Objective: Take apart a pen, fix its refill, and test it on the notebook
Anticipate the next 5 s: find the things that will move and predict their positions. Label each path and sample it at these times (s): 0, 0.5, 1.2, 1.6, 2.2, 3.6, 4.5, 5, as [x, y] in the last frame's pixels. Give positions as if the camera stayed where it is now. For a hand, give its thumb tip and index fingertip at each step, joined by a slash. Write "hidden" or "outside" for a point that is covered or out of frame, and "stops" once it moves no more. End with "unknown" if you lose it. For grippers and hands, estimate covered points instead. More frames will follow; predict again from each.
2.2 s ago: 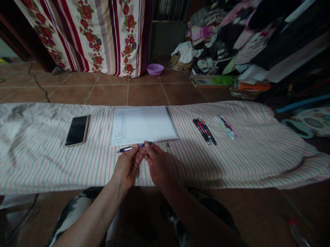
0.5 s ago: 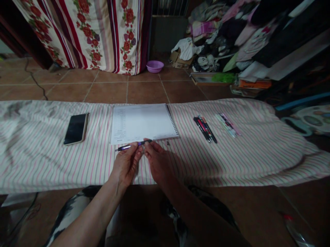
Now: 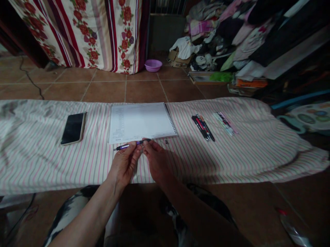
small silver pen tip cone: [167, 142] [167, 142] hidden hidden [167, 142] [152, 142] [147, 142] [147, 141]
left hand: [134, 145]/[135, 142] [135, 144]/[136, 142] [129, 144]/[130, 142] [129, 143]/[130, 142] [128, 144]/[130, 142] [128, 143]/[129, 142] [130, 144]/[131, 143] [131, 144]/[132, 143]
right hand: [144, 142]/[144, 144] [144, 140]/[144, 143] [162, 137]/[160, 139] [170, 139]/[166, 137] [169, 139]/[168, 141] [154, 139]/[154, 140] [150, 141]/[151, 140] [150, 140]/[152, 140]

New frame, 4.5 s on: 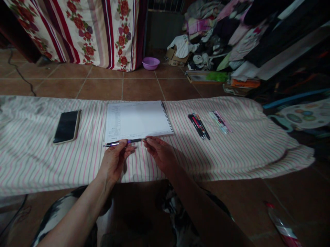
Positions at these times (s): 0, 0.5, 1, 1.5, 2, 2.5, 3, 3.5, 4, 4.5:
right hand: [147, 139]/[148, 138] [147, 138]/[148, 138] [147, 138]/[148, 136] [147, 138]/[149, 137] [147, 138]/[149, 137] [146, 139]/[147, 136] [144, 138]/[145, 140] [145, 136]/[146, 145] [146, 136]/[143, 141] [145, 138]/[144, 136]

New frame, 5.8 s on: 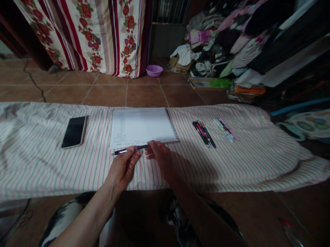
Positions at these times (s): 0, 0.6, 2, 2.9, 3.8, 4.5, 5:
right hand: [151, 140]/[147, 147] [148, 146]/[148, 143] [148, 145]/[147, 142] [149, 143]/[147, 144] [148, 145]/[147, 149] [149, 143]/[148, 152] [147, 146]/[146, 143]

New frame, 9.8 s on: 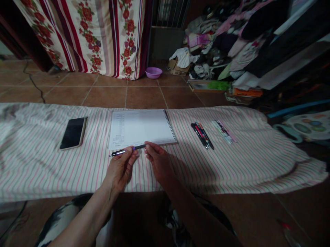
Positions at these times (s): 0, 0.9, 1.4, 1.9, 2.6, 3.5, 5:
left hand: [131, 151]/[130, 147] [132, 151]/[132, 148] [133, 151]/[133, 148] [133, 150]/[134, 147] [134, 151]/[134, 148] [138, 151]/[134, 148] [132, 151]/[131, 147]
right hand: [146, 145]/[145, 143] [146, 144]/[145, 142] [145, 145]/[142, 143] [144, 144]/[143, 143] [145, 145]/[145, 146] [145, 144]/[145, 152] [143, 146]/[142, 144]

